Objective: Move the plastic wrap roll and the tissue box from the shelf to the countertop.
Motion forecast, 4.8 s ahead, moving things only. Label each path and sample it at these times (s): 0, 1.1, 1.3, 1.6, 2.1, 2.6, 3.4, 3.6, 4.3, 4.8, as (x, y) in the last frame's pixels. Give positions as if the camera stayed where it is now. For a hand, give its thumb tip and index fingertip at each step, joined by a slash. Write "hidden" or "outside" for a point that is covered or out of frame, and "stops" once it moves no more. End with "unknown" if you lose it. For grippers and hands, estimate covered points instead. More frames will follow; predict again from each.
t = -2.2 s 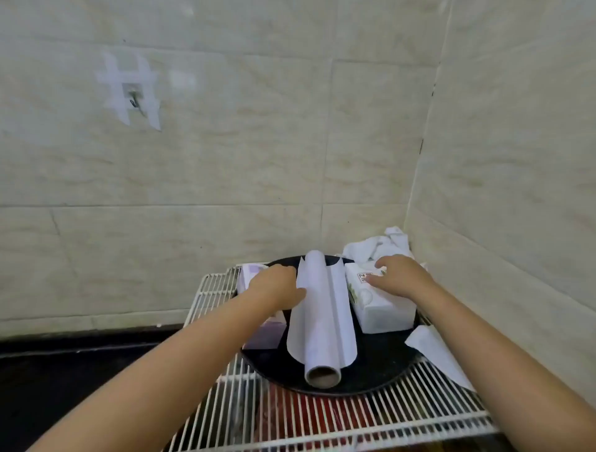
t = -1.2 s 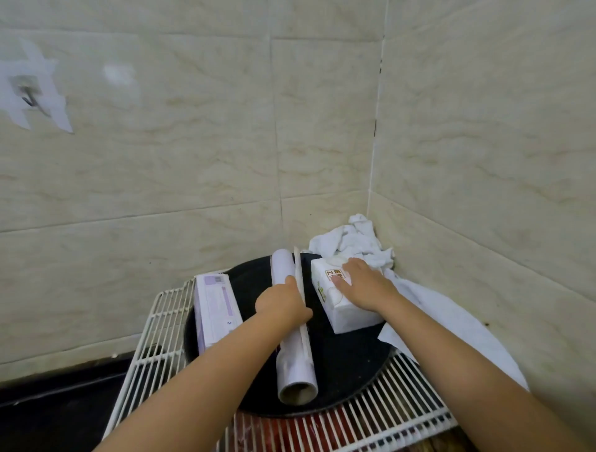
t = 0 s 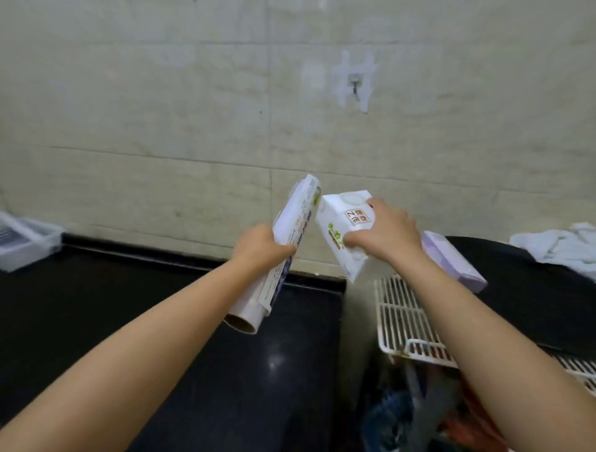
thick white plastic wrap roll: (277, 252) (111, 328) (130, 318) (141, 316) (144, 312) stops
white paper sleeve: (282, 248) (113, 328) (132, 318) (142, 318) (145, 312) stops
full white tissue pack: (352, 233) (187, 312) (190, 309) (192, 308) stops
purple packaging box: (452, 262) (452, 262) (452, 262) (452, 262) (452, 262) (452, 262) (439, 263) (440, 267) (220, 315) (136, 406)
left hand: (295, 248)/(277, 245) (117, 322)/(108, 320) (134, 314)/(125, 311) (141, 318)/(135, 312) (198, 315)/(210, 303) (364, 345)/(371, 321) (392, 275)/(383, 259) (368, 277)/(357, 263) (167, 384)/(139, 374) outside
right hand: (342, 239)/(363, 203) (168, 313)/(195, 292) (171, 310)/(198, 291) (172, 311)/(201, 295) (217, 316)/(245, 313) (406, 422)/(449, 432) (442, 269)/(461, 268) (433, 268)/(453, 258) (223, 324)/(232, 294) (139, 429)/(151, 393)

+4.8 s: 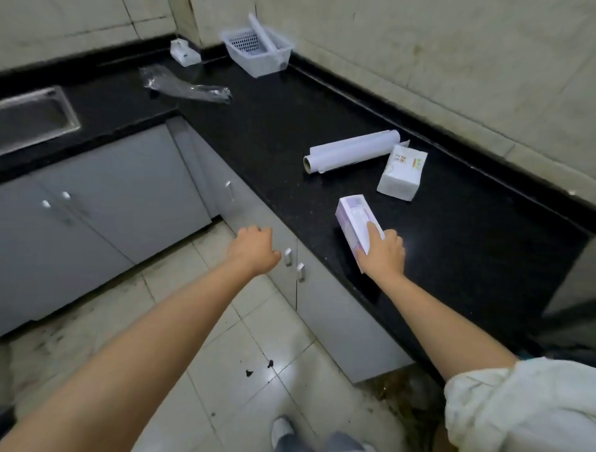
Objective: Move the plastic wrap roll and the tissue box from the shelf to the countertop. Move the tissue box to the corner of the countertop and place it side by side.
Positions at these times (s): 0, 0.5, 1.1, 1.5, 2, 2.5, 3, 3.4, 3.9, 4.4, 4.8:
full white tissue pack: (403, 172) (403, 172) (403, 172) (403, 172) (401, 174) (411, 175) (279, 82) (190, 60) (203, 58) (214, 59) (180, 55)
purple packaging box: (361, 230) (351, 200) stops
small opened tissue pack: (184, 53) (184, 53) (184, 53) (184, 53) (184, 53) (184, 53) (184, 53) (184, 53) (184, 53) (182, 53) (153, 53)
left hand: (277, 248)/(265, 233) (265, 201)/(262, 192) (197, 130)/(195, 125) (218, 107)/(221, 99) (316, 127)/(324, 122) (315, 123)/(320, 118) (230, 79)/(234, 74) (134, 56)/(135, 53) (145, 61)/(143, 59) (180, 53)/(182, 58) (138, 50)/(139, 56)
right hand: (358, 247)/(369, 226) (342, 218)/(357, 196) (244, 128)/(254, 113) (266, 113)/(282, 102) (367, 163)/(410, 156) (386, 162)/(423, 151) (258, 78)/(279, 58) (170, 55)/(186, 37) (182, 52)/(199, 39) (196, 53)/(211, 40) (166, 47)/(181, 37)

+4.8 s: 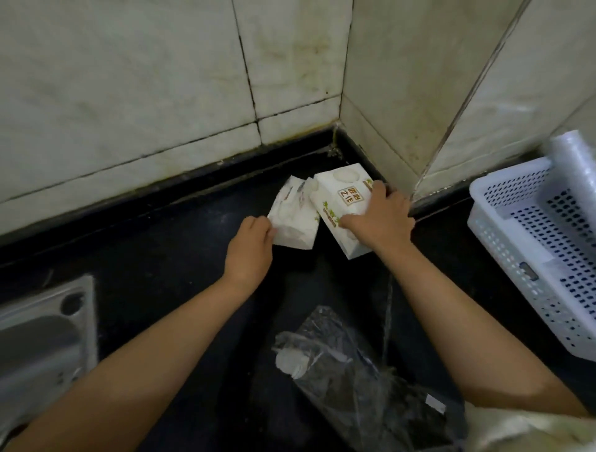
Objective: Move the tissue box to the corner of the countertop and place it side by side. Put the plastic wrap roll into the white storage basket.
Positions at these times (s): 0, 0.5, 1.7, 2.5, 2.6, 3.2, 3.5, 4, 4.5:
full white tissue pack: (349, 207) (350, 189) hidden hidden hidden hidden hidden (356, 196) (356, 196)
small opened tissue pack: (294, 213) (308, 205) hidden hidden hidden hidden hidden (314, 216) (314, 216)
left hand: (268, 228)/(265, 234) (307, 234)/(310, 239) unknown
right hand: (337, 218)/(373, 183) (348, 196)/(369, 177) unknown

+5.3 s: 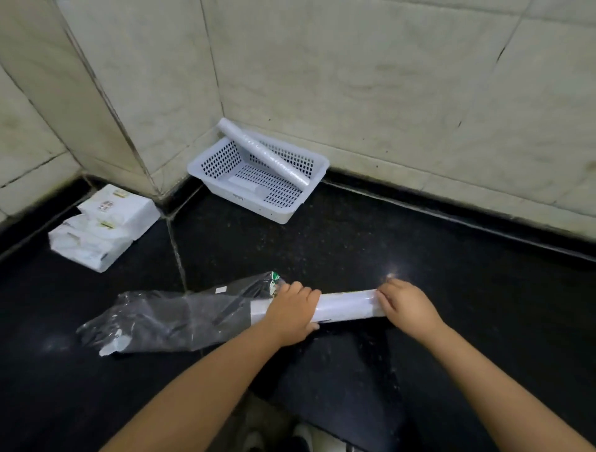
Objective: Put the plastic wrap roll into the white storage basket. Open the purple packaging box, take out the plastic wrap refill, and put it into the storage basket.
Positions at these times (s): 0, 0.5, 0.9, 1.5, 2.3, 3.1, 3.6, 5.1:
thick white plastic wrap roll: (326, 308) (343, 310) (356, 288) (331, 167) (276, 135) (265, 147) stops
white paper sleeve: (328, 308) (345, 309) (358, 302) stops
thin clear plastic wrap roll: (264, 154) (264, 154) (264, 154) (267, 156) (252, 173) (262, 167) (254, 156) (254, 156)
left hand: (319, 319)/(318, 286) (317, 326)/(325, 279) (262, 228)/(259, 204) (263, 164)/(267, 151) (235, 185)/(244, 169) (252, 169)/(257, 151) (249, 185)/(252, 178) outside
right hand: (377, 292)/(378, 296) (361, 317)/(363, 288) (352, 297)/(344, 270) (321, 171)/(331, 163) (268, 140)/(272, 127) (303, 177)/(311, 172) (308, 169)/(319, 162) outside

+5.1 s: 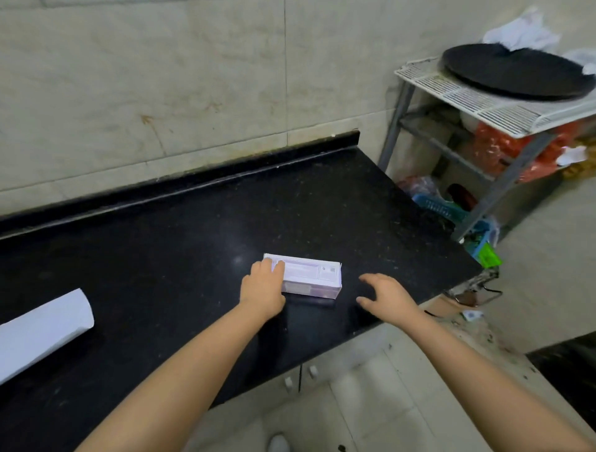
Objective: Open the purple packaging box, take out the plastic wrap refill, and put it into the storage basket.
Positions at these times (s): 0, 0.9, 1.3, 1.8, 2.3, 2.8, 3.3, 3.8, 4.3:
purple packaging box: (303, 276) (254, 310) (168, 368) outside outside outside outside outside outside
left hand: (281, 294)/(279, 262) (231, 332)/(227, 298) (133, 420)/(129, 378) outside outside outside outside outside outside
right hand: (356, 298)/(359, 274) (283, 322)/(280, 274) (196, 381)/(189, 324) outside outside outside outside outside outside

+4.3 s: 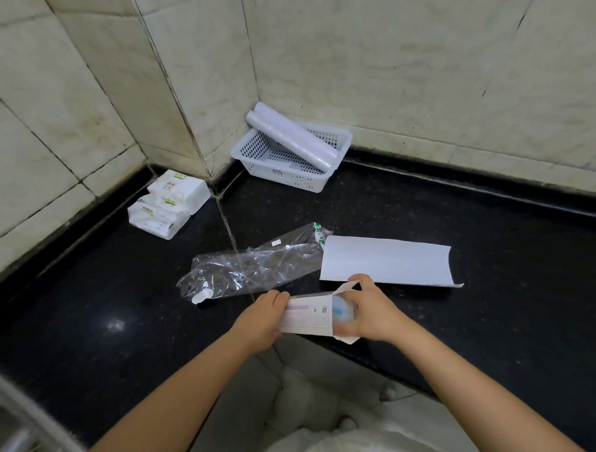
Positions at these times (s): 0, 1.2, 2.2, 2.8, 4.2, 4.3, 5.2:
purple packaging box: (303, 315) (338, 302) stops
translucent folded plastic wrap refill: (344, 309) (390, 271) (324, 192) (317, 152) (280, 160) (278, 165) (274, 154)
left hand: (285, 327)/(291, 289) (380, 297)/(388, 236) (309, 214)/(305, 212) (299, 164)/(299, 152) (262, 156)/(265, 159) (263, 157)/(267, 160) (292, 184)/(296, 176)
right hand: (329, 328)/(329, 305) (416, 278)/(431, 296) (331, 198)/(329, 190) (334, 155)/(330, 146) (294, 168)/(290, 168) (296, 173)/(291, 176) (321, 179)/(320, 175)

